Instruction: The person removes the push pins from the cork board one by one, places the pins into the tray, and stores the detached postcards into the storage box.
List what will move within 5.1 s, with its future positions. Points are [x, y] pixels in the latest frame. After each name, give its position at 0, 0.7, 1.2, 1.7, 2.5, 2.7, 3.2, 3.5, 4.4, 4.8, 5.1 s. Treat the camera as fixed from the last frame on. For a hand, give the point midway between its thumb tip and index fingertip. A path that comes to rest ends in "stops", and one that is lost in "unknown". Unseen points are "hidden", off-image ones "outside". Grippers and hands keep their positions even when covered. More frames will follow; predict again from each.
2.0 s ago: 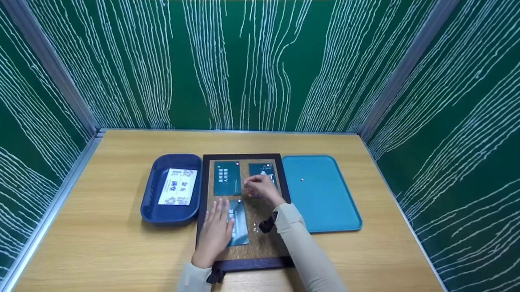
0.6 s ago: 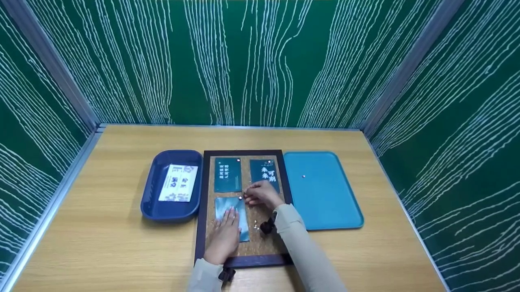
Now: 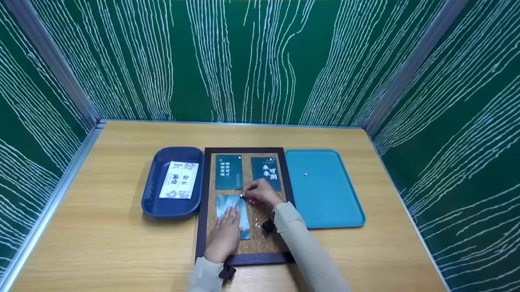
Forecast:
small push pin: [241, 195] [241, 195] [240, 196] [240, 196] [240, 196] [240, 196] [240, 195] [239, 194] [241, 192] [244, 190] [249, 187]

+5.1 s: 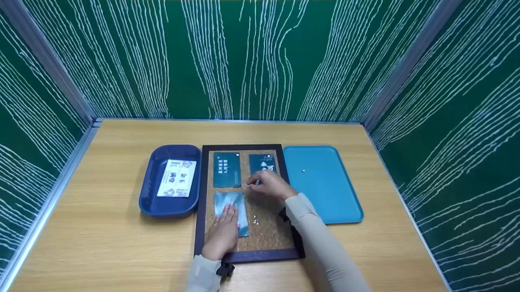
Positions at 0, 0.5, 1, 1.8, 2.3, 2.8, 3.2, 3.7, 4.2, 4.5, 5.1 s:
small push pin: [247, 184] [259, 180] [273, 177] [298, 175] [306, 173] [311, 172] [312, 172] [313, 171] [314, 180] stops
right hand: [258, 183] [270, 179] [284, 176] [308, 173] [315, 172] [320, 171] [321, 170] stops

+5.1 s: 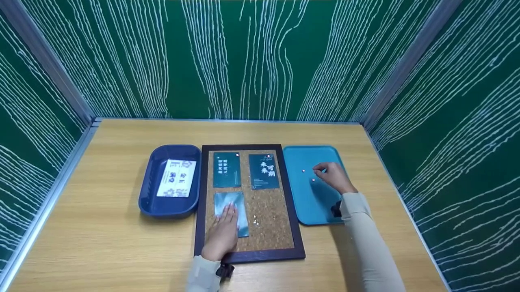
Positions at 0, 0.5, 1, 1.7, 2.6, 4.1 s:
right hand: [324, 169] [323, 167] [315, 166] [297, 170] [274, 184] [258, 197]

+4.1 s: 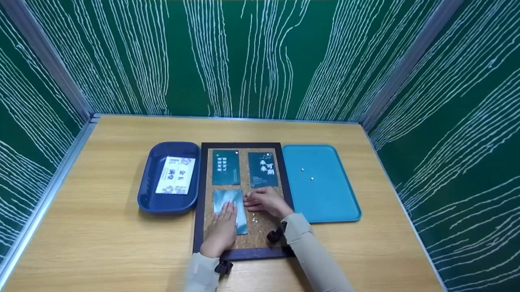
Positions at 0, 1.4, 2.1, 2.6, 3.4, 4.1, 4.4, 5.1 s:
left hand: [247, 212] [245, 211] [248, 211] [247, 211] [248, 212] [235, 194] [209, 181] [153, 169]

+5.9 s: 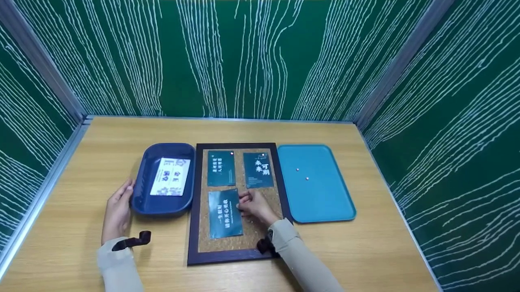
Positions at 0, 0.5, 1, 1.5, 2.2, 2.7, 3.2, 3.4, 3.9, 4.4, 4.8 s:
green postcard with white text: [225, 213] [225, 213] [225, 214] [225, 213] [225, 213] [225, 213] [225, 213] [225, 213] [224, 210] [221, 204] [219, 196]
right hand: [249, 199] [249, 200] [249, 200] [249, 199] [249, 199] [249, 199] [249, 198] [248, 198] [248, 194] [246, 187] [246, 180]

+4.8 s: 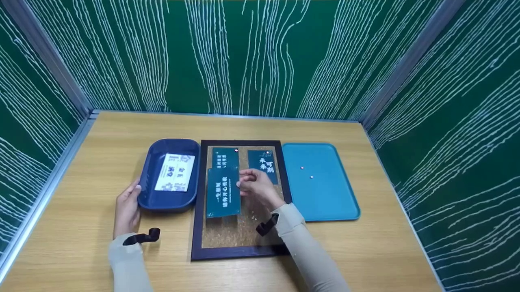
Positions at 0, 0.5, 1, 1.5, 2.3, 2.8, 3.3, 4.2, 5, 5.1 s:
green postcard with white text: [223, 192] [219, 180] [207, 174] [198, 171] [187, 170] [177, 169] [174, 168] [173, 170] [178, 180] [178, 180]
right hand: [250, 177] [245, 167] [234, 161] [225, 157] [213, 156] [204, 156] [202, 155] [201, 156] [200, 161] [200, 161]

